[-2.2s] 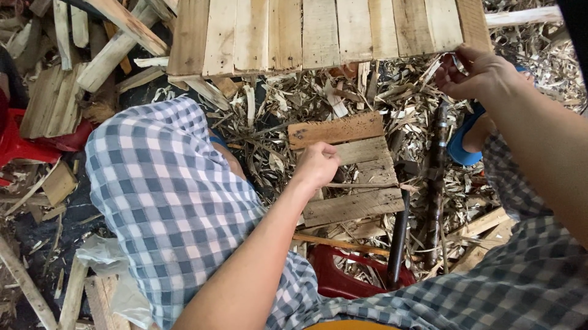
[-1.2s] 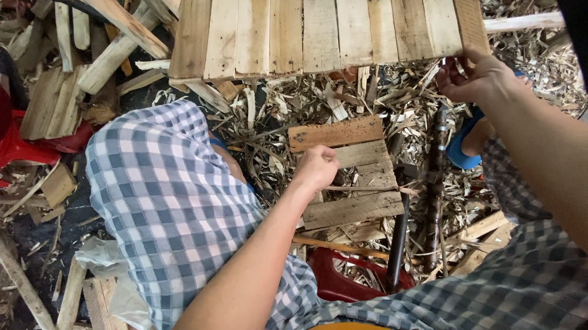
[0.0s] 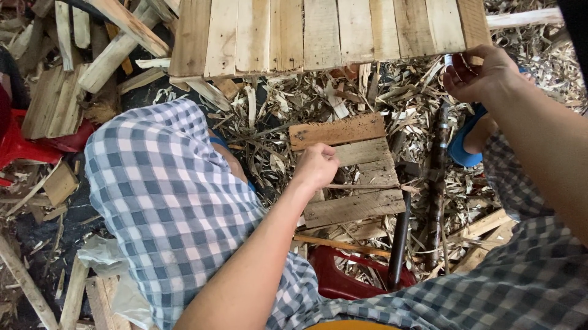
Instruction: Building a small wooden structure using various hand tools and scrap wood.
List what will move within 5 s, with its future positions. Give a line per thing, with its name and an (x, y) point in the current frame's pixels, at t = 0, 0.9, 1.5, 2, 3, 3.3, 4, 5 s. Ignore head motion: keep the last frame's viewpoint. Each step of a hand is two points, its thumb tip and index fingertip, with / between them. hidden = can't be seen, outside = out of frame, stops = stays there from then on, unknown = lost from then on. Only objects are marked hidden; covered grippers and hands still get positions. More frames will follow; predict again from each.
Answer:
tan wooden plank: (475, 25) (476, 25) (491, 20) (457, 22) (450, 22) (451, 22) (496, 9) (311, 133)
shorter pale wooden slat: (446, 25) (446, 25) (446, 25) hidden hidden hidden hidden (308, 119)
left hand: (333, 162)/(333, 155) (333, 163)/(332, 154) (333, 164)/(333, 156) (331, 166)/(331, 157) (331, 166)/(332, 156) (332, 165)/(332, 156) (330, 159)/(332, 150) (253, 123)/(251, 88)
right hand: (472, 48)/(464, 54) (478, 49)/(469, 54) (494, 42)/(488, 43) (466, 39)/(466, 42) (454, 48)/(446, 59) (460, 47)/(450, 52) (506, 49)/(492, 52) (398, 161)/(396, 142)

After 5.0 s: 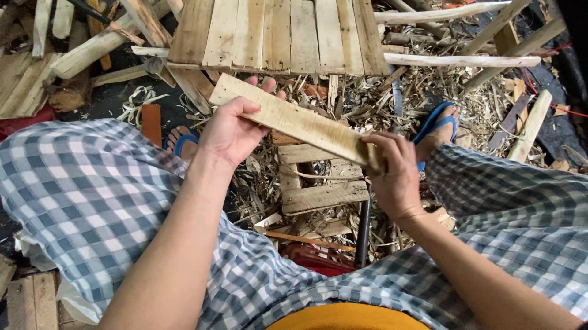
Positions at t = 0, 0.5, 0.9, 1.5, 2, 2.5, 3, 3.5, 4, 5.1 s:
tan wooden plank: (300, 124) (291, 119) (295, 117) (306, 109) (311, 115) (315, 114) (318, 114) (320, 119) (309, 142) (304, 130)
shorter pale wooden slat: (290, 120) (288, 116) (292, 115) (301, 108) (301, 115) (303, 114) (310, 112) (313, 117) (301, 141) (289, 133)
left hand: (257, 105)/(254, 80) (267, 102)/(263, 72) (230, 66)/(269, 64) (230, 75)/(252, 64) (225, 109)/(238, 97) (222, 114)/(236, 103) (234, 92)/(256, 81) (245, 94)/(263, 85) (258, 147)/(254, 145) (269, 131)/(274, 107)
right hand: (364, 156)/(364, 138) (363, 156)/(351, 165) (349, 160)/(345, 165) (373, 134)/(366, 138) (382, 105)/(374, 112) (387, 105)/(379, 108) (386, 127)/(379, 127) (386, 134)/(375, 137) (365, 133)/(359, 137) (321, 170)/(323, 133)

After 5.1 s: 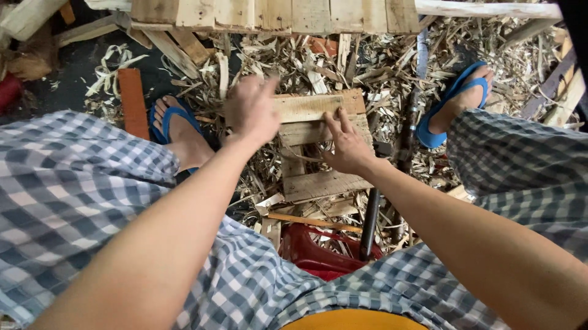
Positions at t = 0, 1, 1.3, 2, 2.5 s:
tan wooden plank: (303, 107) (302, 111) (300, 110) (293, 113) (291, 112)
left hand: (263, 108)/(268, 79) (284, 109)/(291, 106) (282, 110)/(289, 108) (216, 97)/(213, 102) (222, 120)/(223, 114)
right hand: (322, 155)/(325, 112) (330, 147)/(323, 118) (332, 146)/(323, 120) (328, 160)/(322, 116) (325, 161)/(320, 116)

